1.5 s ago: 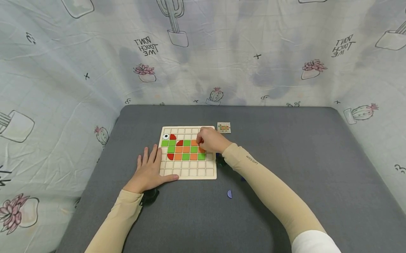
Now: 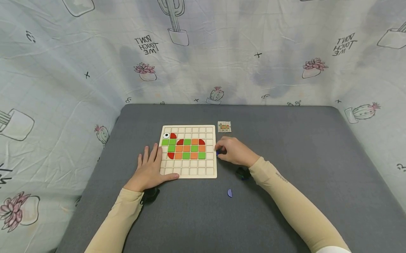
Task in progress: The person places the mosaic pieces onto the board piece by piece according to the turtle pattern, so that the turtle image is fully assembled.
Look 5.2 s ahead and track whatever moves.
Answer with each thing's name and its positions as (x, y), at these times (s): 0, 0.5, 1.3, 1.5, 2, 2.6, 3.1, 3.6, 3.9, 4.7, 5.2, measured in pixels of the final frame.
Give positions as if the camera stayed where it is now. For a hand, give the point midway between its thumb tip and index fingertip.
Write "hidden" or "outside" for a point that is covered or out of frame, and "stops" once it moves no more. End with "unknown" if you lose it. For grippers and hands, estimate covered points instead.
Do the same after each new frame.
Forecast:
blue semicircle mosaic piece: (219, 153) (218, 155) (219, 157) (219, 157) (215, 152) (208, 146) (209, 147) stops
right hand: (215, 154) (217, 157) (215, 159) (216, 160) (212, 154) (204, 147) (206, 148) (207, 149) (207, 150) (207, 149) (226, 152)

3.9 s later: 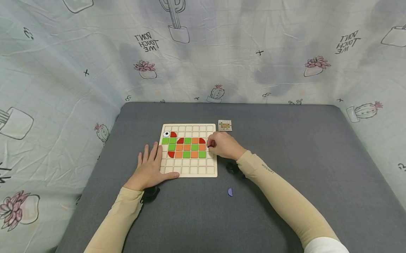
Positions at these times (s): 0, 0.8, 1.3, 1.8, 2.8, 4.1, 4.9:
blue semicircle mosaic piece: hidden hidden (245, 177) (245, 177) (243, 183) (193, 157) (173, 161)
right hand: (207, 149) (207, 148) (227, 151) (238, 172) (241, 185) (191, 160) (172, 162)

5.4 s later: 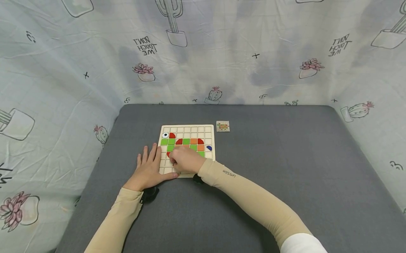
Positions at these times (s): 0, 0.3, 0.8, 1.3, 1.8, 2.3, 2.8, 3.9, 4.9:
blue semicircle mosaic piece: (229, 191) (229, 191) (229, 191) (229, 191) (229, 191) (229, 191) (227, 190) (220, 183) (191, 162)
right hand: (172, 165) (172, 165) (173, 166) (179, 164) (204, 175) (224, 186) (224, 192) (216, 187) (188, 165)

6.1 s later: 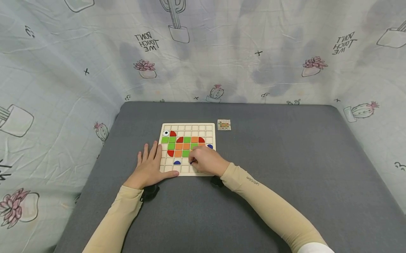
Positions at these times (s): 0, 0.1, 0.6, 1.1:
right hand: (190, 164) (190, 162) (206, 133) (229, 123)

